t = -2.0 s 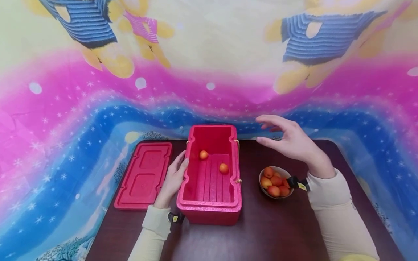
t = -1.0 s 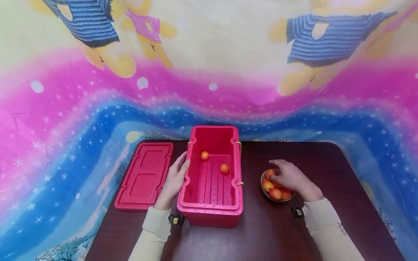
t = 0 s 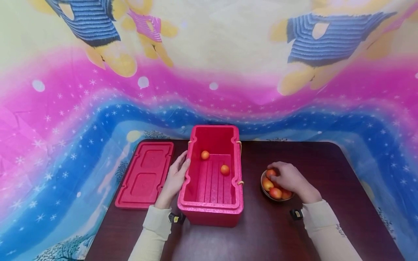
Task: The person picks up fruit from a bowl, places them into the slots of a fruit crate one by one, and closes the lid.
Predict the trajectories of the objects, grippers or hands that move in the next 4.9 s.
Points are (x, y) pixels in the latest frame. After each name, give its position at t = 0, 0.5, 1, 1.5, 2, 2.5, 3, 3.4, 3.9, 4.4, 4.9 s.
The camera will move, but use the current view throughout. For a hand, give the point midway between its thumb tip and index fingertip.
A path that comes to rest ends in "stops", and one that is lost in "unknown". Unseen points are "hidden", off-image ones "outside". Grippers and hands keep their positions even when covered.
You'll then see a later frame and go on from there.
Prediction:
small orange-red fruit: (271, 173) (271, 173) (271, 173) (270, 171) (268, 167) (264, 160) (261, 157) (259, 154) (255, 150) (252, 146) (247, 143)
right hand: (272, 173) (271, 173) (271, 173) (270, 172) (269, 168) (265, 160) (262, 157) (259, 154) (255, 150) (251, 147) (247, 144)

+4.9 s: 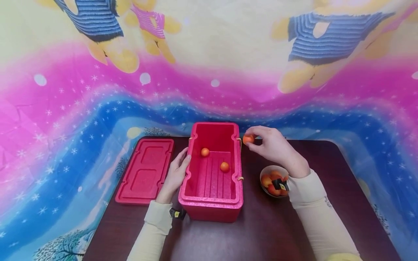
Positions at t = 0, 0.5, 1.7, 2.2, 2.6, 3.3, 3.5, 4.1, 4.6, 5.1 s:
small orange-red fruit: (248, 139) (245, 136) (228, 134) (221, 135) (215, 135) (209, 138) (208, 140) (207, 143) (206, 146) (202, 188)
right hand: (248, 141) (243, 138) (228, 138) (220, 139) (213, 140) (208, 144) (208, 145) (207, 150) stops

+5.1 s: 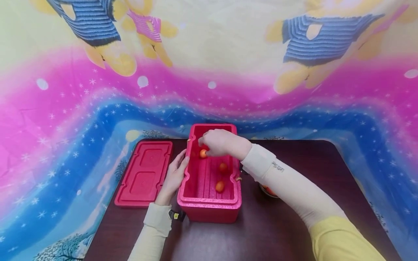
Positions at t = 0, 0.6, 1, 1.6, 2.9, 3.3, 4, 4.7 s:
right hand: (205, 154) (222, 144) (252, 143) (277, 161) (280, 180) (287, 183) (288, 185) (288, 179)

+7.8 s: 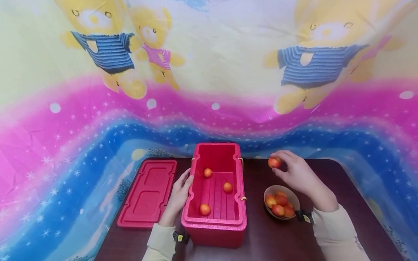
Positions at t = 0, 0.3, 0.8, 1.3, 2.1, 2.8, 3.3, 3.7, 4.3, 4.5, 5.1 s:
small orange-red fruit: (275, 162) (271, 161) (268, 158) (265, 156) (260, 153) (255, 153) (251, 152) (245, 150) (238, 149) (237, 149) (231, 148)
right hand: (274, 163) (270, 162) (267, 159) (264, 157) (259, 155) (254, 154) (249, 154) (244, 153) (238, 152) (236, 152) (230, 152)

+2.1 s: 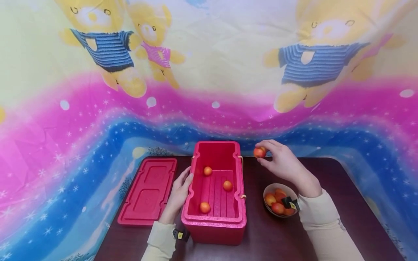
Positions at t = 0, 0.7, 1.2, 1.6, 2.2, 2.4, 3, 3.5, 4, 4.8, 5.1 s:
small orange-red fruit: (260, 152) (255, 152) (251, 151) (245, 149) (238, 148) (236, 148) (230, 148) (224, 148) (220, 151) (214, 155) (215, 156)
right hand: (259, 154) (254, 153) (249, 153) (244, 151) (238, 151) (236, 151) (230, 151) (224, 152) (220, 154) (214, 158) (214, 159)

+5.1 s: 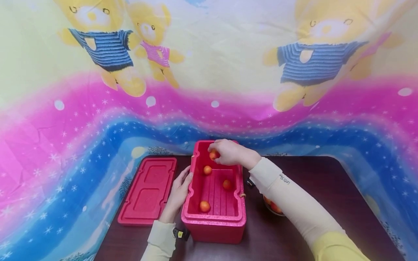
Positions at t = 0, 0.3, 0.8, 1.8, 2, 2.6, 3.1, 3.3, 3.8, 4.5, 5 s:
small orange-red fruit: (214, 155) (215, 156) (217, 161) (216, 169) stops
right hand: (213, 158) (215, 160) (219, 165) (216, 161) (218, 153) (260, 143) (277, 174) (280, 181) (280, 191) (276, 197) (276, 201)

